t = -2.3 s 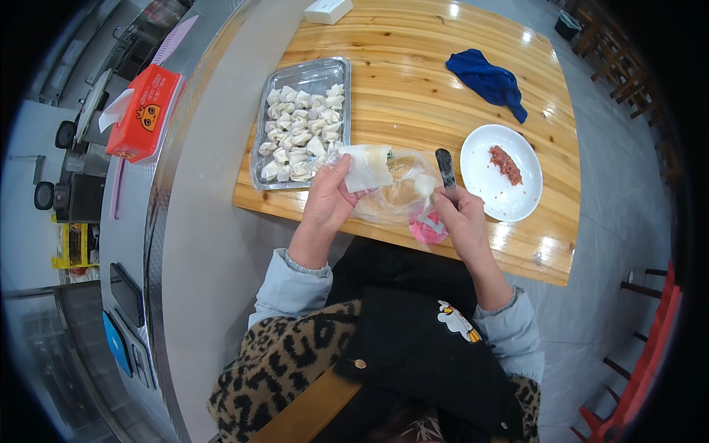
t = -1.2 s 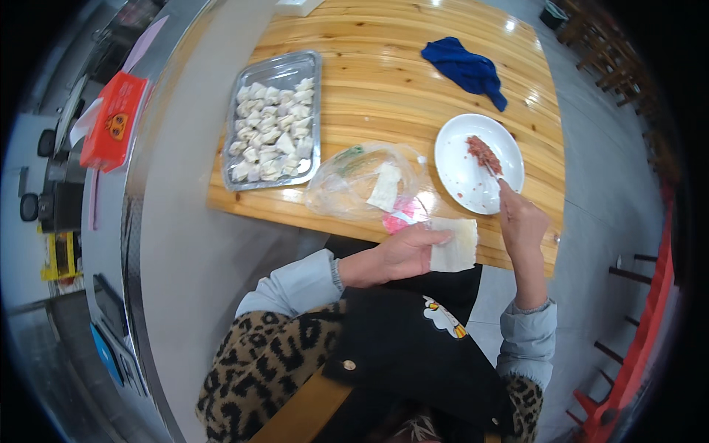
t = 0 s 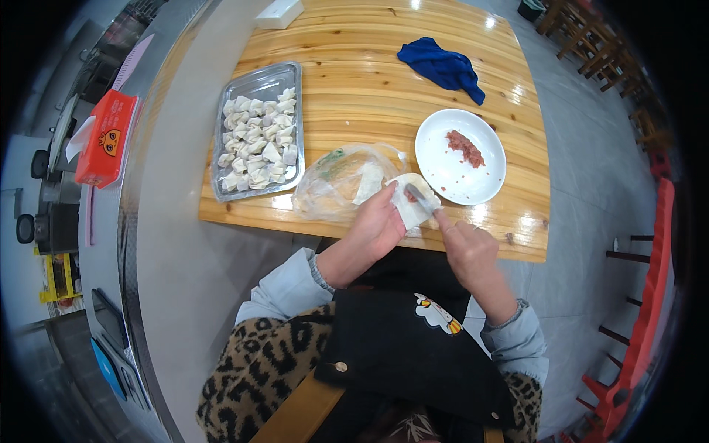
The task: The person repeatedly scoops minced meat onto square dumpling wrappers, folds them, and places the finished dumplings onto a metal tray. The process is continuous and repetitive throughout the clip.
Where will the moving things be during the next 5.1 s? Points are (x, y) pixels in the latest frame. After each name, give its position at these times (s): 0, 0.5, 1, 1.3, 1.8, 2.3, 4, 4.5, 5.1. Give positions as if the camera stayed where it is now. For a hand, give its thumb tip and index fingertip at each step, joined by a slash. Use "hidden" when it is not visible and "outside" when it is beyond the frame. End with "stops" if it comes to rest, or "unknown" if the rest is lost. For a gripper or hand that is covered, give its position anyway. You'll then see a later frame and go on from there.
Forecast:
square dumpling wrapper: (413, 199) (407, 183) (408, 181) (408, 187) (405, 182) (406, 184) (287, 76) (283, 84) (283, 84)
flat metal filling spatula: (423, 202) (439, 200) (437, 203) (426, 200) (426, 210) (428, 215) (481, 206) (484, 192) (494, 191)
left hand: (392, 181)/(415, 178) (382, 169)/(407, 162) (377, 167)/(408, 156) (379, 167)/(413, 157) (388, 168)/(408, 166) (399, 171)/(411, 171) (292, 80)/(289, 75) (375, 198)/(377, 182) (324, 183)/(327, 168)
right hand: (451, 232)/(440, 212) (462, 231)/(456, 213) (458, 225)/(450, 215) (449, 221)/(440, 209) (448, 229)/(443, 219) (446, 232)/(440, 222) (490, 232)/(487, 220) (493, 218)/(488, 208) (498, 217)/(494, 207)

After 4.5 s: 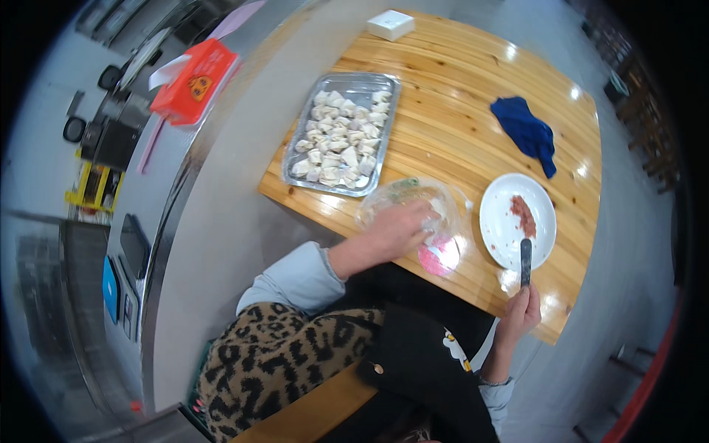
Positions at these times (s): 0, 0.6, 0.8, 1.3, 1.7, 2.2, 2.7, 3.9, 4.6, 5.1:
left hand: (430, 233)/(437, 219) (391, 203)/(399, 191) (302, 162)/(308, 149) (315, 185)/(316, 168) (356, 195)/(353, 171) (382, 189)/(369, 155) (344, 178)/(334, 156) (353, 159)/(346, 136) (378, 154)/(368, 129) (378, 153)/(367, 126)

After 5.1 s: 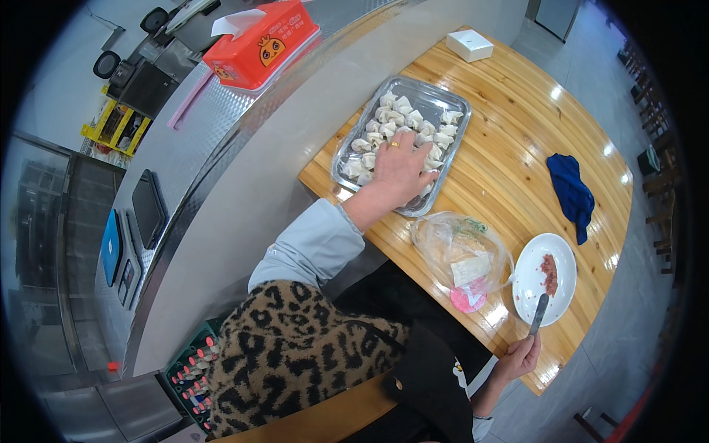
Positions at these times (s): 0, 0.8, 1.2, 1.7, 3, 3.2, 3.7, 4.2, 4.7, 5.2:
left hand: (434, 174)/(431, 144) (404, 133)/(389, 109) (425, 140)/(422, 115) (453, 154)/(451, 129) (483, 291)/(488, 286) (478, 244)/(477, 238) (465, 229)/(460, 226) (464, 229)/(462, 220) (492, 191)/(523, 208) (560, 257)/(567, 260)
right hand: (530, 338)/(534, 326) (530, 338)/(534, 326) (529, 338)/(533, 325) (528, 336)/(532, 324) (520, 334)/(524, 324) (519, 332)/(522, 322) (521, 328)/(525, 319) (526, 320)/(540, 313) (522, 386)/(529, 379) (487, 384)/(488, 381)

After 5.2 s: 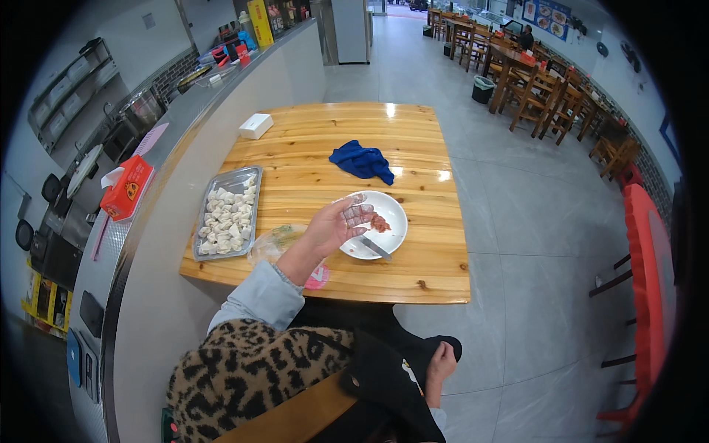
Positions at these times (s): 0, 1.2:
left hand: (346, 197)/(363, 197) (375, 159)/(360, 148)
right hand: (442, 343)/(443, 341) (427, 347)/(428, 351)

